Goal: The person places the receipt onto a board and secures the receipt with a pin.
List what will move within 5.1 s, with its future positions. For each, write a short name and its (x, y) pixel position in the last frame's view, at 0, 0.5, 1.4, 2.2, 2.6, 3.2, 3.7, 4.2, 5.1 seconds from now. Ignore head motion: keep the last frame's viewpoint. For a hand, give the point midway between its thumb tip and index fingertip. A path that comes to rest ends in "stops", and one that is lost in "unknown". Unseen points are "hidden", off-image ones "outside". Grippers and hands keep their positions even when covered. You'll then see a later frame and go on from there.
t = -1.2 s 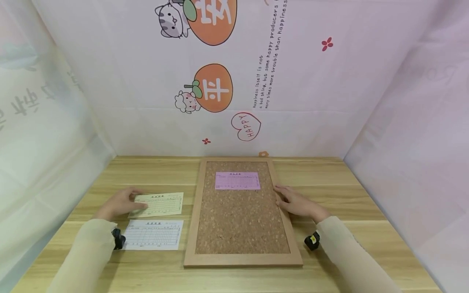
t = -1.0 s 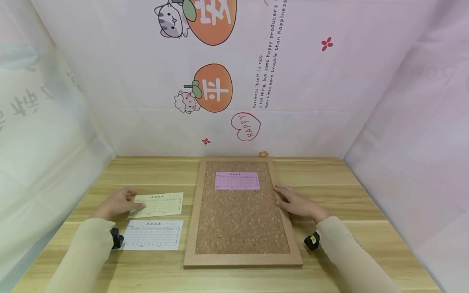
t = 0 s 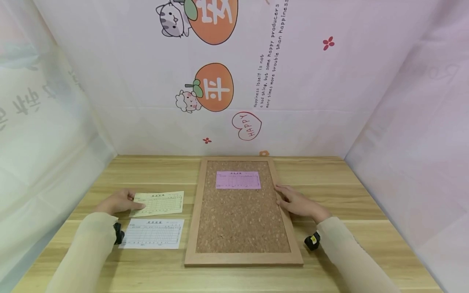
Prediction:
yellow receipt: (158, 203) (157, 204) (154, 199) (157, 191) (158, 188) (166, 186) (183, 189) (201, 189) (222, 191)
left hand: (145, 205) (145, 204) (140, 194) (144, 186) (144, 184) (149, 184) (165, 187) (185, 187) (205, 190)

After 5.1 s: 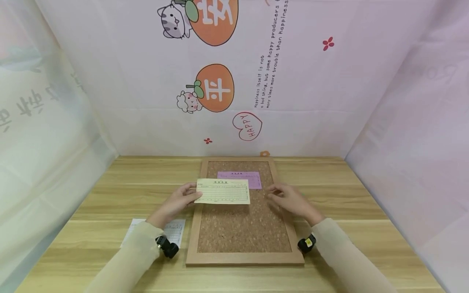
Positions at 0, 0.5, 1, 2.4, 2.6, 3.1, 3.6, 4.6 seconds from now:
yellow receipt: (223, 191) (229, 193) (234, 195) (239, 201) stops
left hand: (206, 190) (212, 190) (216, 189) (222, 199) stops
right hand: (271, 193) (263, 193) (262, 194) (265, 201) stops

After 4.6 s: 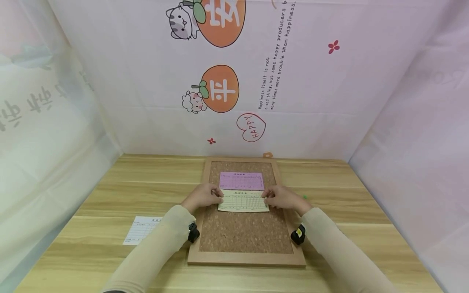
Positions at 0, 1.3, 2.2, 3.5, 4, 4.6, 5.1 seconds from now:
right hand: (268, 200) (268, 200) (269, 199) (304, 190) (310, 194) stops

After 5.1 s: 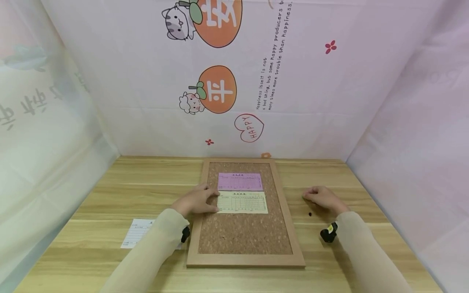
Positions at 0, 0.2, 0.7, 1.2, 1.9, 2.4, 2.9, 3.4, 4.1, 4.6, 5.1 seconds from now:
green push pin: (303, 197) (304, 197) (305, 196) (305, 195) (303, 194) (285, 189) (270, 188) (252, 188) (242, 191) stops
right hand: (308, 195) (309, 196) (310, 196) (310, 196) (308, 195) (290, 187) (276, 187) (257, 187) (246, 189) stops

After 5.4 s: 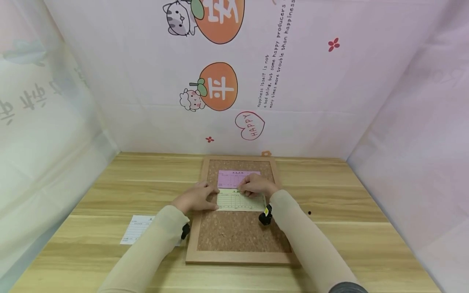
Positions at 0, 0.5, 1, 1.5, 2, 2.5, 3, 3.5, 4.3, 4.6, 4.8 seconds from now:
right hand: (243, 190) (243, 190) (244, 190) (244, 190) (244, 191) (244, 189) (243, 188) (249, 187) (268, 197) (274, 204) (278, 205)

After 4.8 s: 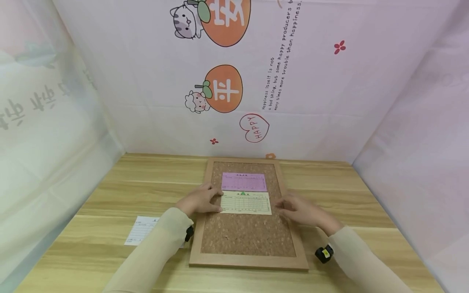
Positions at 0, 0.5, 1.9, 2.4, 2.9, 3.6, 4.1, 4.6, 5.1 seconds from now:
white receipt: (141, 229) (141, 229) (141, 229) (141, 229) (141, 229) (141, 229) (158, 232) stops
left hand: (227, 202) (227, 202) (216, 200) (190, 206) (170, 209) (160, 221) (156, 226) stops
right hand: (283, 208) (290, 210) (292, 214) stops

